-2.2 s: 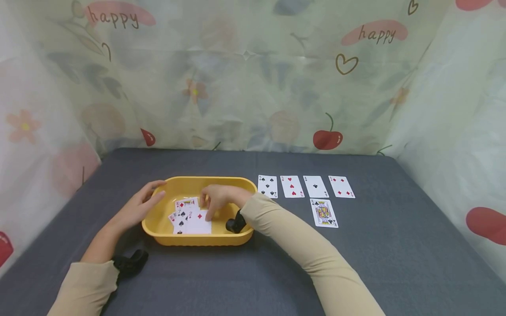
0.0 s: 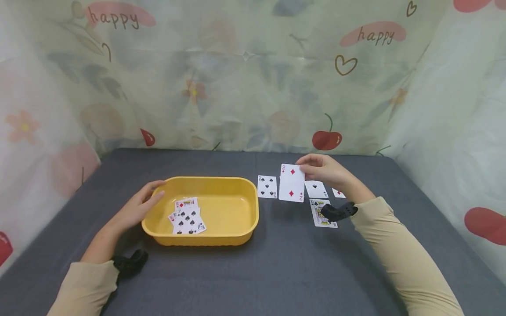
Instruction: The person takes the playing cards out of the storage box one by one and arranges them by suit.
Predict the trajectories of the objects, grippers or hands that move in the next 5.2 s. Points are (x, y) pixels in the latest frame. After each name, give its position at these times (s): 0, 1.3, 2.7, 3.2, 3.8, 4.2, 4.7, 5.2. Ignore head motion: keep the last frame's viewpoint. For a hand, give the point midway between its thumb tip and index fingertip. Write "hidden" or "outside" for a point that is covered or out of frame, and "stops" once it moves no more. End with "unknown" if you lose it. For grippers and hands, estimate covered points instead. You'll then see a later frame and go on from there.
two of diamonds card: (292, 183) (353, 211) stops
right hand: (297, 167) (349, 196) (312, 183) (260, 179) (210, 186) (195, 197) (194, 207) (199, 212)

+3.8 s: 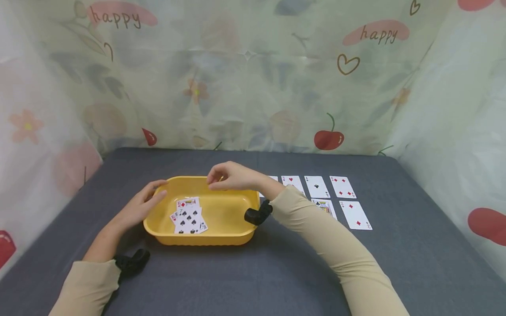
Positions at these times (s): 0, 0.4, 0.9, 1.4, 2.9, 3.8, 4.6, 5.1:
seven of spades card: (188, 221) (188, 221) (188, 221) (188, 222) (223, 188) (262, 181) (278, 199) (272, 210)
right hand: (211, 186) (197, 196) (196, 207) (200, 212) (233, 174) (270, 166) (283, 181) (276, 194)

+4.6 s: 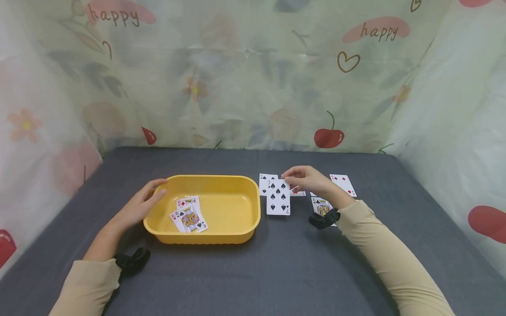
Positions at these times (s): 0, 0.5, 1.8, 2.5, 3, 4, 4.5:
seven of spades card: (278, 197) (272, 209) stops
right hand: (283, 179) (276, 192) (270, 184) (222, 180) (201, 189) (191, 207) (195, 212)

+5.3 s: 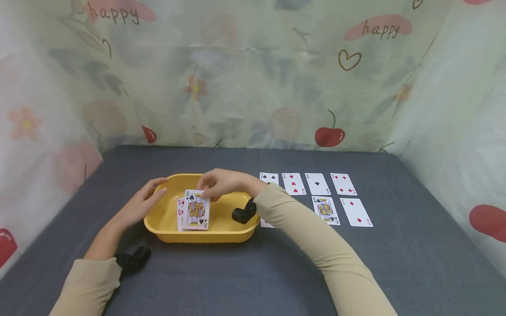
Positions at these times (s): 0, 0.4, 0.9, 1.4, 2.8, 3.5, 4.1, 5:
king of spades card: (197, 210) (214, 196) (242, 187) (275, 183) (274, 248) stops
right hand: (204, 195) (221, 180) (247, 170) (278, 166) (279, 226) (275, 202) (235, 184) (194, 198)

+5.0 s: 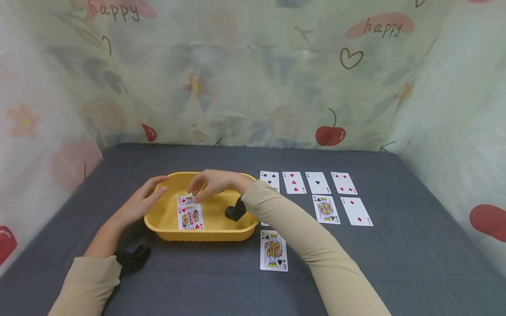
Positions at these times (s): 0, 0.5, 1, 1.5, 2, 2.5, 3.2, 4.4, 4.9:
jack of hearts card: (191, 218) (191, 218) (191, 217) (195, 208) (221, 188) (246, 181) (277, 179) (301, 210) (300, 211)
right hand: (195, 196) (195, 207) (199, 209) (206, 194) (229, 175) (254, 167) (283, 164) (300, 192) (300, 190)

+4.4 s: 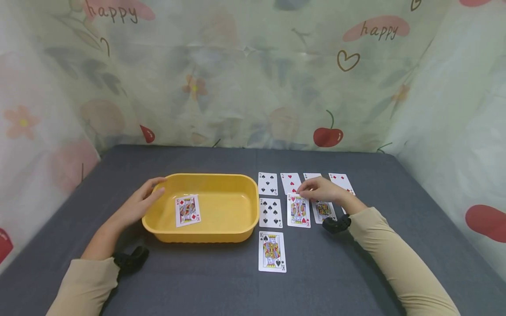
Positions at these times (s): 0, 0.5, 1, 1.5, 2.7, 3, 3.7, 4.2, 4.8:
queen of diamonds card: (187, 210) (187, 210) (187, 210) (187, 210) (187, 210) (187, 210) (190, 219) (191, 214) (217, 199)
right hand: (298, 193) (298, 191) (279, 180) (235, 179) (188, 199) (187, 202) (191, 209) (192, 197) (219, 180)

